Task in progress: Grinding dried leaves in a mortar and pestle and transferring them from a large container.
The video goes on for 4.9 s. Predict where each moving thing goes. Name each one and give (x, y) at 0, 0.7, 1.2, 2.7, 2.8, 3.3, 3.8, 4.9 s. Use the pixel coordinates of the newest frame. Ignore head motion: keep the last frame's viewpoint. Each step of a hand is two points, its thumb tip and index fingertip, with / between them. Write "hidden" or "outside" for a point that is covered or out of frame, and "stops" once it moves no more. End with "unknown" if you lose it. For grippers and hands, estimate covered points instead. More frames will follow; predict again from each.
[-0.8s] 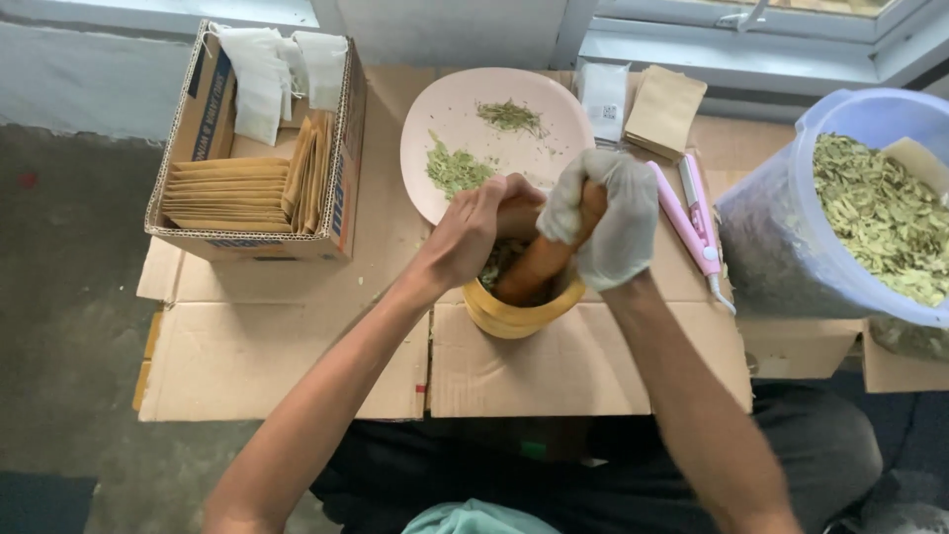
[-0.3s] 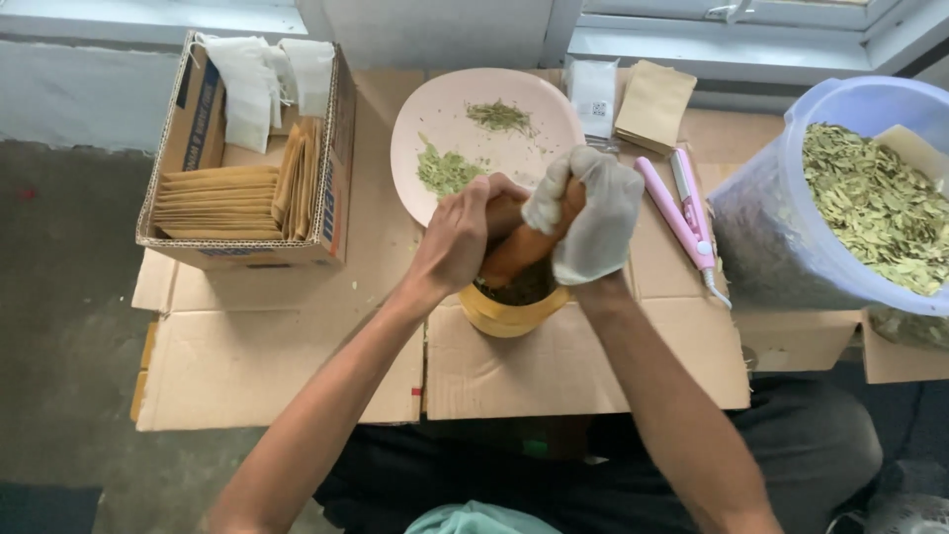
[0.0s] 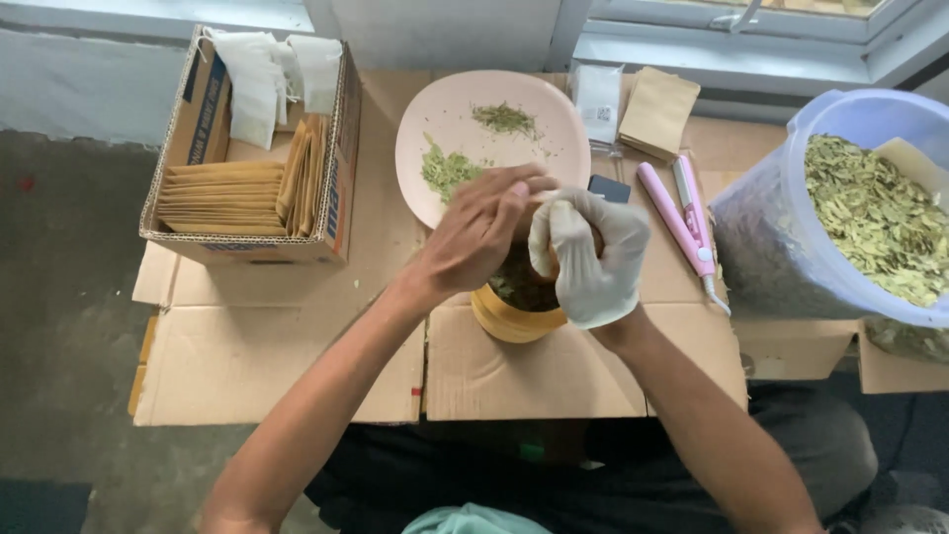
wooden pestle: (555, 264) (552, 240) (556, 240) (546, 222) (549, 225) (542, 218) (538, 224) (390, 148)
left hand: (516, 181)/(560, 185) (506, 192)/(556, 195) (494, 219)/(526, 182) (518, 170)/(563, 190) (521, 165)/(555, 196) (517, 171)/(546, 197) (519, 170)/(559, 190) (423, 147)/(382, 114)
right hand: (546, 200)/(529, 257) (584, 154)/(545, 212) (597, 154)/(556, 217) (569, 124)/(558, 167) (555, 117)/(545, 174) (566, 120)/(550, 168) (548, 119)/(530, 183) (562, 249)/(567, 181)

